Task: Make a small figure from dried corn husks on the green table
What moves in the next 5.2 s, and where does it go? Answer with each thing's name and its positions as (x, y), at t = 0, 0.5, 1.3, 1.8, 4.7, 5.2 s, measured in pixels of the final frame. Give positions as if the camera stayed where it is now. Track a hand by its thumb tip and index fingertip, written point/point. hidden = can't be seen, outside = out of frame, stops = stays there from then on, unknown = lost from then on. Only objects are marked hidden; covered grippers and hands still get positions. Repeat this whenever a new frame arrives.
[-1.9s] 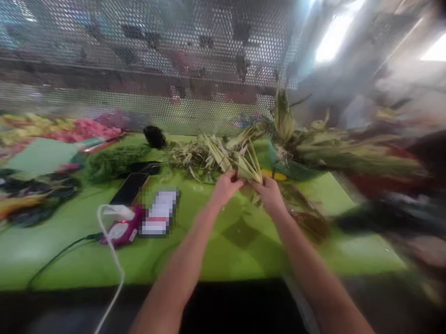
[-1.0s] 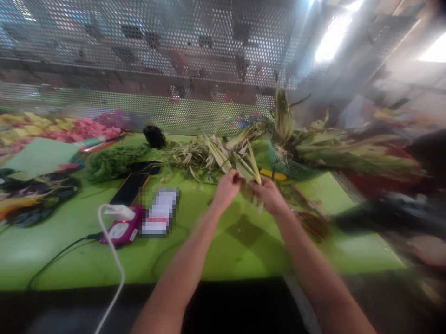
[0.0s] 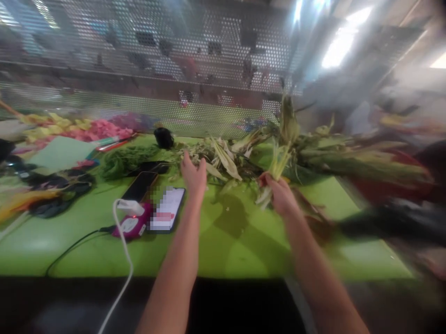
bundle of pale corn husk strips: (274, 174) (259, 178) (236, 174) (237, 166) hidden hidden
left hand: (204, 160)/(189, 151) (253, 183)/(255, 175) (238, 168)/(247, 167) (240, 172)/(245, 173) unknown
right hand: (266, 175)/(262, 180) (251, 185)/(251, 187) (249, 188)/(246, 189) (252, 183)/(252, 186) unknown

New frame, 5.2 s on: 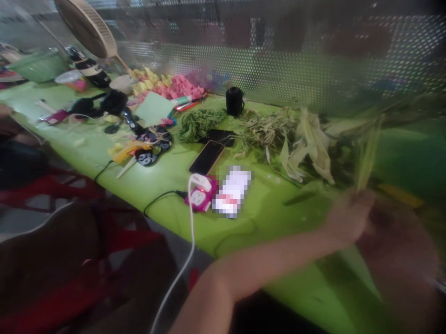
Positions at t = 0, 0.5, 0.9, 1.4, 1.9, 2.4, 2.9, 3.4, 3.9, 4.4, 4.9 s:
bundle of pale corn husk strips: hidden (344, 163) (337, 156) (339, 160) (340, 160) (343, 160) (344, 162) (347, 164) (437, 198) (426, 210) (411, 215)

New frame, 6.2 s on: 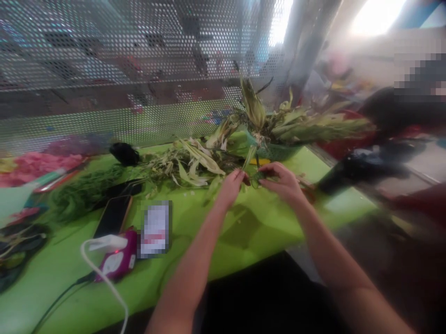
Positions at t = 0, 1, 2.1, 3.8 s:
bundle of pale corn husk strips: (245, 167) (234, 161) (240, 161) (224, 161)
left hand: (245, 173)/(247, 180) (236, 166)/(235, 173) (240, 169)/(238, 176) (228, 164)/(227, 172)
right hand: (260, 181)/(261, 171) (272, 183)/(272, 174) (251, 173)/(250, 169) (309, 197)/(306, 194)

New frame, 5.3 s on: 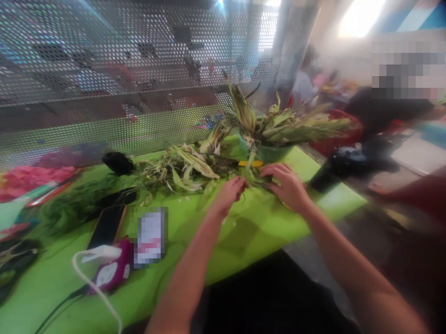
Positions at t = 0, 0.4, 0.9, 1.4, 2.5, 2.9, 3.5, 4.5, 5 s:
bundle of pale corn husk strips: (246, 173) (246, 180) (242, 179) (243, 179) (242, 181) (242, 180) (237, 172) (246, 181) (240, 170)
yellow-handled scissors: (291, 193) (291, 193) hidden hidden (275, 199) (274, 198) (293, 197) (300, 196) (300, 196)
left hand: (247, 179)/(246, 187) (245, 185)/(244, 193) (245, 183)/(244, 191) (245, 182)/(243, 190) (244, 182)/(244, 190) (244, 182)/(245, 190) (238, 177)/(237, 184) (248, 195)/(250, 202) (237, 178)/(238, 183)
right hand: (272, 182)/(261, 177) (279, 196)/(265, 186) unknown

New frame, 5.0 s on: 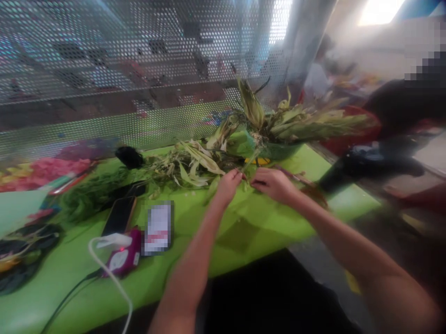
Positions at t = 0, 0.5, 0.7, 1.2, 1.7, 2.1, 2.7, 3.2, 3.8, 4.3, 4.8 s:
bundle of pale corn husk strips: (247, 167) (254, 171) (248, 170) (257, 171) (244, 178) (248, 172) (245, 180) (242, 190) (243, 192) (244, 197) (247, 196)
left hand: (243, 175)/(244, 180) (251, 178)/(253, 184) (244, 174)/(246, 179) (252, 180)/(253, 185) (245, 178)/(247, 179) (248, 175)/(245, 177) (250, 180)/(252, 180) (243, 184)/(244, 186) (247, 176)/(245, 181) (254, 189)/(253, 187) (253, 184)/(250, 185)
right hand: (253, 183)/(253, 187) (256, 174)/(257, 174) (252, 180)/(253, 183) (255, 176)/(257, 177) (252, 177)/(251, 183) (255, 176)/(256, 177) (254, 173)/(252, 175) (257, 176)/(257, 178) (254, 181)/(252, 182) (252, 181)/(256, 183) (257, 181)/(251, 176)

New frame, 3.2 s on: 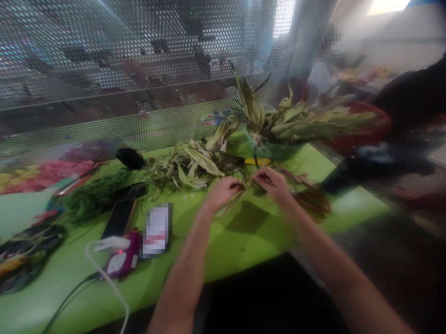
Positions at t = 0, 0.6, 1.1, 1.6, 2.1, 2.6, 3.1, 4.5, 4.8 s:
bundle of pale corn husk strips: (240, 193) (241, 195) (243, 200) (246, 198) (245, 198) (247, 204) (242, 202) (243, 193) (247, 193)
left hand: (241, 187)/(243, 189) (245, 179)/(243, 183) (253, 191)/(252, 189) (252, 186)/(249, 187) (249, 184)/(244, 185) (247, 187)/(246, 183) (248, 185)/(252, 184) (240, 178)/(238, 180) (244, 178)/(241, 183)

